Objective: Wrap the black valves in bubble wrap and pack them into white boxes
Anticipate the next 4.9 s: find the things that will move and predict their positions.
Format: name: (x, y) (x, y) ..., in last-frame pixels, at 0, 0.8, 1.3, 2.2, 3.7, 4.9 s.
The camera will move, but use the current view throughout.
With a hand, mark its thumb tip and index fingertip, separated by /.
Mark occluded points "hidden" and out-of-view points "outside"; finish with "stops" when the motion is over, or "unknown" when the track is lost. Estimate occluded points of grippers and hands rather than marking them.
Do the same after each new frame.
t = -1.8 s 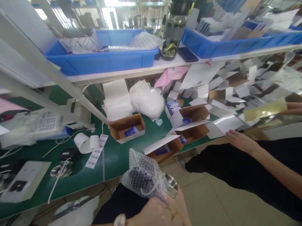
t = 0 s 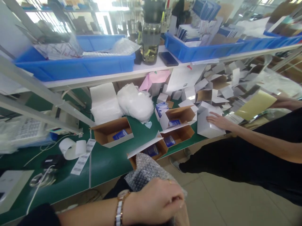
black and steel valve: (153, 179) hidden hidden (135, 156) hidden hidden
bubble wrap bag: (150, 173) hidden hidden (134, 156) hidden hidden
white cardboard box: (149, 151) (145, 153) (137, 157) (134, 156) (134, 158) (137, 160)
left hand: (177, 199)/(177, 206) (122, 159)/(125, 157) (112, 160)/(116, 160) (123, 168)/(127, 158) (125, 171)/(131, 156) (130, 152)/(134, 147)

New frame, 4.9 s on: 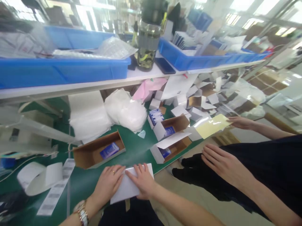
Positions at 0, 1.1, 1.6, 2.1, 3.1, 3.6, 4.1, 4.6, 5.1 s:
white cardboard box: (132, 183) (181, 155) (207, 134) stops
white cardboard box: (174, 147) (141, 165) (111, 190) stops
black and steel valve: (9, 207) (9, 207) (9, 207) outside outside outside outside hidden hidden
left hand: (124, 176)/(129, 167) (119, 184)/(125, 186) outside/(65, 211) (18, 206)/outside outside outside unknown
right hand: (136, 199)/(125, 170) (190, 160)/(176, 147) unknown

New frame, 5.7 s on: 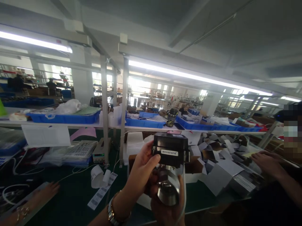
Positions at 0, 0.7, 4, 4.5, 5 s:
black and steel valve: (169, 166) (178, 158) outside outside (145, 196)
left hand: (161, 155)/(158, 142) (156, 138)/(163, 135) outside/(171, 214) outside/(152, 195) (139, 181)/(136, 175)
right hand: (173, 169)/(161, 168) (179, 175)/(179, 163) (168, 210)/(152, 223) outside/(155, 220) outside

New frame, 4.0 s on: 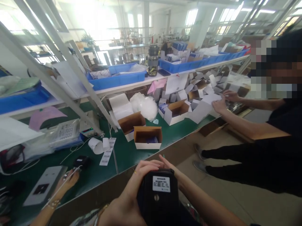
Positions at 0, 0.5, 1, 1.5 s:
black and steel valve: (159, 196) (145, 178) (135, 156) (116, 153)
left hand: outside/(160, 170) (148, 201)/(139, 156) (124, 147)/(120, 142) (107, 145)/(106, 143)
right hand: (160, 155)/(148, 167) (162, 206)/(150, 166) (127, 184)/(126, 189) unknown

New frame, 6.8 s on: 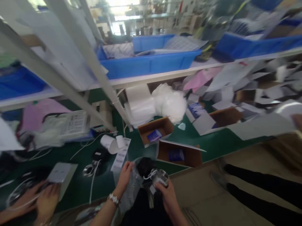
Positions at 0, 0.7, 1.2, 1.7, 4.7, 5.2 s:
white cardboard box: (179, 154) (179, 154) (179, 154) (179, 154) (179, 154) (172, 152)
black and steel valve: (152, 174) (141, 176) (140, 177) (139, 175) hidden hidden
bubble wrap bag: (128, 188) (120, 163) (121, 167) (120, 169) (203, 169) (181, 160)
left hand: (132, 162)/(131, 169) (130, 172)/(130, 171) (131, 174)/(131, 178) (125, 184)/(129, 181) (239, 219)/(229, 215) (154, 147)/(153, 141)
right hand: (154, 183)/(158, 177) (140, 189)/(145, 176) (138, 190)/(140, 179) (137, 187)/(141, 177) unknown

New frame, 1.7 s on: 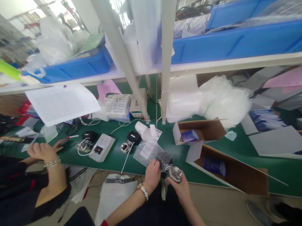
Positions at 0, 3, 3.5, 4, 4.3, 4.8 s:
white cardboard box: (229, 171) (229, 171) (218, 161) (219, 161) (220, 154) (211, 157)
black and steel valve: (169, 167) hidden hidden (208, 161) (211, 160) (211, 160)
bubble wrap bag: (151, 154) (286, 207) (233, 176) (208, 161) (211, 160) (211, 160)
left hand: (156, 169)/(160, 169) outside (197, 147)/(197, 140) (192, 147)/(196, 140) (196, 151)/(201, 142) (199, 162)/(204, 156)

